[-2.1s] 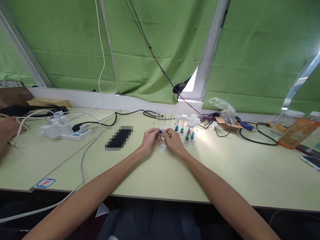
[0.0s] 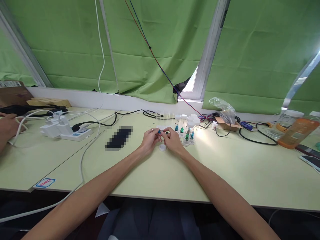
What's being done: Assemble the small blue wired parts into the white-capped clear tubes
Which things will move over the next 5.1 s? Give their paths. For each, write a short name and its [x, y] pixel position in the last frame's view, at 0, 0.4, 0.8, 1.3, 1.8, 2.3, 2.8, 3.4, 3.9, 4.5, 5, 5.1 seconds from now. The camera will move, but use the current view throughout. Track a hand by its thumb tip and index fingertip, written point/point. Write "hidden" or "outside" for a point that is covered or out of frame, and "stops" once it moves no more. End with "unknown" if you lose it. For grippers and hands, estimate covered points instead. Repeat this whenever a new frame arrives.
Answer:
left hand: [161, 128]/[160, 132] [163, 129]/[162, 133] [161, 128]/[160, 131] [162, 129]/[162, 132] [161, 128]/[160, 131] [162, 129]/[162, 132] [162, 128]/[161, 132] [162, 127]/[160, 132] [162, 128]/[161, 132] [162, 128]/[161, 132] [156, 123]/[158, 128] [154, 122]/[156, 128]

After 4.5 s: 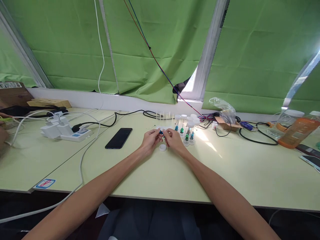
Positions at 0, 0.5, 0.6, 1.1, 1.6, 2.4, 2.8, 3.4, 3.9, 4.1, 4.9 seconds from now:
small blue wired part: [161, 133] [160, 131] [160, 131] [160, 134] [165, 135] [164, 136] [164, 135] [165, 136] [165, 136] [165, 136] [168, 135]
left hand: [162, 128]/[161, 133] [157, 123]/[158, 128] [154, 122]/[156, 128] [156, 123]/[157, 130] [164, 132]/[164, 138] [163, 132]/[164, 135] [163, 132]/[164, 135] [162, 133]/[164, 134] [159, 127]/[160, 130] [153, 125]/[155, 126] [153, 129]/[154, 129]
right hand: [162, 130]/[165, 137] [162, 131]/[164, 136] [162, 131]/[164, 136] [163, 131]/[163, 135] [168, 130]/[166, 132] [168, 134]/[165, 128] [169, 133]/[165, 129] [168, 133]/[163, 130] [169, 131]/[165, 128] [167, 130]/[162, 124] [164, 131]/[162, 131]

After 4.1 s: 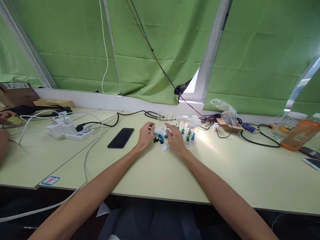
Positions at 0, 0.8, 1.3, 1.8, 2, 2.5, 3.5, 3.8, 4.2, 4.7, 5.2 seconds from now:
small blue wired part: [166, 137] [169, 136] [171, 137] [171, 138] [171, 138] [171, 138] [184, 132] [183, 132] hidden hidden hidden
white-capped clear tube: [159, 119] [159, 119] [159, 119] [159, 119] [159, 118] [155, 115] [156, 132] [160, 133] stops
left hand: [155, 126]/[156, 126] [154, 129]/[155, 129] [154, 125]/[151, 119] [162, 123]/[157, 115] [162, 123]/[158, 116] [160, 116]/[156, 111] [156, 137]/[159, 130] [158, 138]/[160, 132] stops
right hand: [168, 130]/[164, 125] [166, 132]/[164, 131] [166, 132]/[164, 130] [165, 132]/[162, 131] [164, 133]/[161, 132] [165, 133]/[162, 132] [179, 125]/[175, 122] [179, 125]/[175, 122] [175, 124]/[172, 123] [171, 127]/[170, 126] [171, 128]/[171, 127]

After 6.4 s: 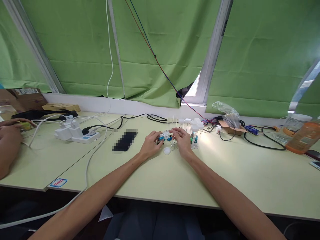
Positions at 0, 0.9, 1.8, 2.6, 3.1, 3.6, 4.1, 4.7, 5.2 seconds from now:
small blue wired part: hidden hidden hidden [170, 138] [170, 138] [169, 138] [168, 139] [165, 139] [164, 141]
right hand: [173, 130]/[172, 130] [174, 129]/[176, 139] [173, 131]/[175, 140] [171, 132]/[174, 141] [171, 132]/[174, 141] [170, 133]/[173, 142] [168, 135]/[173, 143] [168, 138]/[172, 144] [166, 142]/[173, 145]

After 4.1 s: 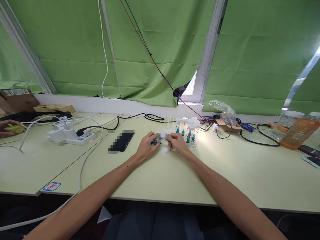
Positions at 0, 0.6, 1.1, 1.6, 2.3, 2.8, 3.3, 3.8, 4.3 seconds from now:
small blue wired part: [165, 139] [162, 139] [161, 141] [161, 141] [158, 138] [158, 138] [158, 138] [158, 137] [156, 140]
left hand: [158, 141]/[161, 136] [159, 142]/[162, 137] [158, 143]/[163, 139] [158, 143]/[163, 139] [160, 139]/[161, 134] [160, 140]/[161, 135] [159, 140]/[161, 135] [161, 138]/[159, 132] [161, 134]/[158, 130]
right hand: [165, 135]/[170, 143] [164, 138]/[169, 144] [163, 142]/[170, 145] [162, 143]/[170, 146] [166, 131]/[168, 139] [166, 133]/[168, 140] [165, 134]/[169, 142] [168, 129]/[168, 139] [168, 134]/[168, 138]

